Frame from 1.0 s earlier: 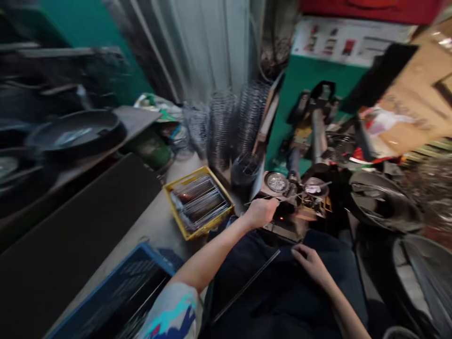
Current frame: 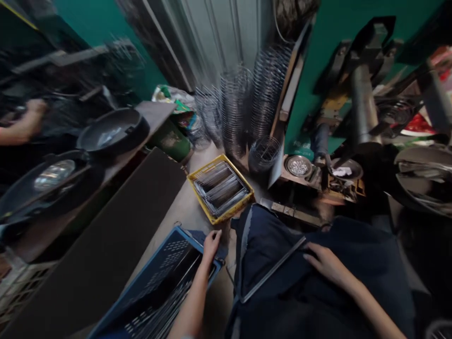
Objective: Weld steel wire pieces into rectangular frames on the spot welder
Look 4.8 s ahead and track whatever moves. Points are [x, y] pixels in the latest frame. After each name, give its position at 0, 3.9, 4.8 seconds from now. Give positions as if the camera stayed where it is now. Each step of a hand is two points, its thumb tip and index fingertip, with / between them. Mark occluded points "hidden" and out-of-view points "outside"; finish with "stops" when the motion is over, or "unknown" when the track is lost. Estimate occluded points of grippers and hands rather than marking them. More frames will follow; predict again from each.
rectangular steel wire frame: hidden [276, 221] [341, 247]
left hand: [223, 226]/[222, 231] [246, 259]/[232, 238] [292, 265]/[274, 236]

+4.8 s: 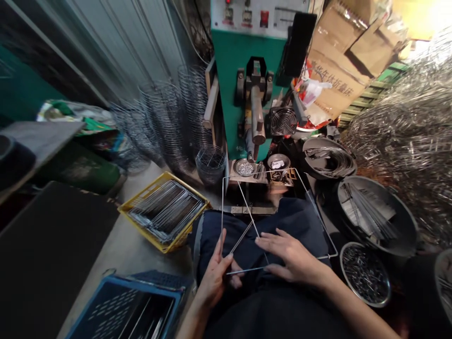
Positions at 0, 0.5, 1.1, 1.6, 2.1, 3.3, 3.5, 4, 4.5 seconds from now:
rectangular steel wire frame: [272, 220] [266, 214] [269, 217] [269, 210] [256, 188] [248, 138] stops
straight steel wire rod: [251, 217] [268, 213] [269, 212] [269, 210] [261, 193] [248, 136] stops
left hand: [234, 251]/[222, 234] [229, 254]/[217, 235] [230, 258]/[216, 237] [230, 251]/[216, 233] [229, 227]/[216, 207] [222, 163]/[212, 153] stops
right hand: [271, 266]/[258, 241] [283, 264]/[269, 239] [287, 265]/[271, 241] [287, 258]/[270, 235] [273, 231]/[264, 213] [261, 161]/[257, 152] [261, 162]/[256, 154] [260, 162]/[255, 158] [260, 161]/[255, 158]

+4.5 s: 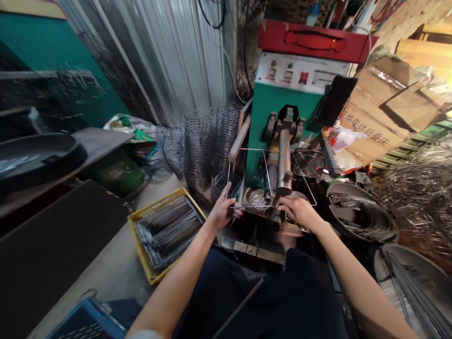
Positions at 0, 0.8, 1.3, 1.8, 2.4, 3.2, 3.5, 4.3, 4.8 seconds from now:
rectangular steel wire frame: [270, 179] [278, 242] [278, 240] [278, 239] [283, 230] [266, 219] [267, 217] [266, 214] [277, 204]
straight steel wire rod: [268, 177] [279, 244] hidden hidden hidden hidden hidden hidden hidden
small steel pin: hidden hidden hidden hidden [287, 235] [275, 215] [274, 215] [274, 211] [282, 206]
left hand: [236, 199]/[229, 185] [227, 255]/[223, 232] unknown
right hand: [279, 207]/[274, 202] [336, 271]/[328, 265] [421, 329]/[414, 326] outside [291, 233]/[289, 241] [276, 218]/[275, 225] [276, 217]/[276, 225] [275, 212]/[275, 220] [283, 206]/[284, 216]

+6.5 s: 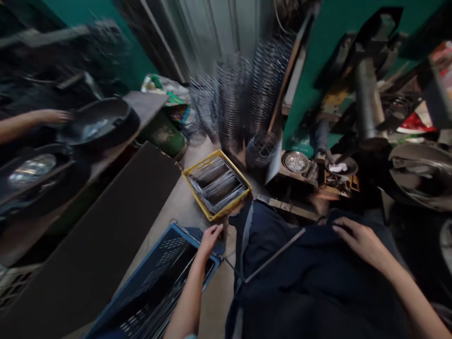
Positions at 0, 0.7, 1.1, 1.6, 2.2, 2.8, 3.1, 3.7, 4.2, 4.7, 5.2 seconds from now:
rectangular steel wire frame: hidden [274, 219] [302, 213] [357, 206] [296, 241] [318, 231] [326, 233] [327, 232] [334, 233] stops
straight steel wire rod: hidden hidden hidden outside outside [344, 227] [335, 230] [360, 228] [339, 226] [328, 229] [337, 231]
left hand: [226, 226]/[224, 233] [258, 226]/[249, 230] [294, 200]/[287, 201] [306, 238]/[300, 219] [256, 267]/[243, 241] [281, 262]/[261, 231] [283, 260]/[266, 232] [284, 261]/[266, 232] [288, 262]/[270, 230] [290, 265]/[271, 232] [287, 269]/[269, 232]
right hand: [334, 227]/[331, 227] outside outside outside outside [353, 298]/[345, 255] [341, 289]/[335, 250] [352, 271]/[349, 242] [339, 282]/[334, 247] [338, 291]/[329, 254] [348, 296]/[339, 259]

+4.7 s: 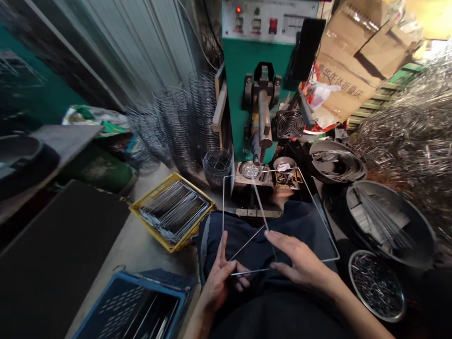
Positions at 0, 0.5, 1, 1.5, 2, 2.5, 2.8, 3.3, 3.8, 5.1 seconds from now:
rectangular steel wire frame: [273, 219] [270, 220] [273, 218] [274, 213] [269, 205] [261, 149] [257, 143] [254, 141] [255, 145] hidden
straight steel wire rod: [263, 217] [271, 217] [273, 215] [274, 211] [273, 206] [260, 146] [255, 140] [251, 138] [253, 143] hidden
left hand: [236, 259]/[223, 237] [232, 263]/[219, 237] [236, 263]/[222, 238] [238, 259]/[223, 234] [239, 250]/[225, 226] [237, 173]/[227, 161] [232, 168]/[225, 157] [230, 167]/[222, 158] [230, 170]/[220, 160] unknown
right hand: [276, 266]/[265, 237] [285, 268]/[273, 238] [290, 270]/[275, 239] [289, 265]/[275, 235] [284, 252]/[273, 227] [265, 156]/[268, 161] [255, 157]/[262, 161] [254, 155]/[261, 157] [284, 147]/[287, 145] [369, 272]/[368, 272]

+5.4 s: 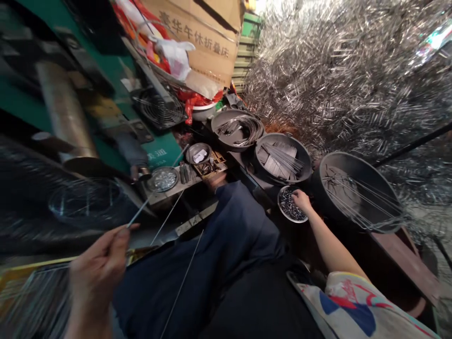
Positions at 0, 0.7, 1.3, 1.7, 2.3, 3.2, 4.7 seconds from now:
rectangular steel wire frame: hidden [151, 203] [126, 200] [120, 201] [118, 201] [128, 190] outside
small steel pin: [292, 195] [170, 200] [135, 200] [130, 195] [126, 194] [134, 182] hidden
right hand: [294, 196]/[292, 196] [168, 197]/[178, 201] [133, 198]/[146, 203] [128, 196]/[141, 200] [124, 193]/[138, 197] [133, 180]/[149, 187] [193, 287]/[195, 287]

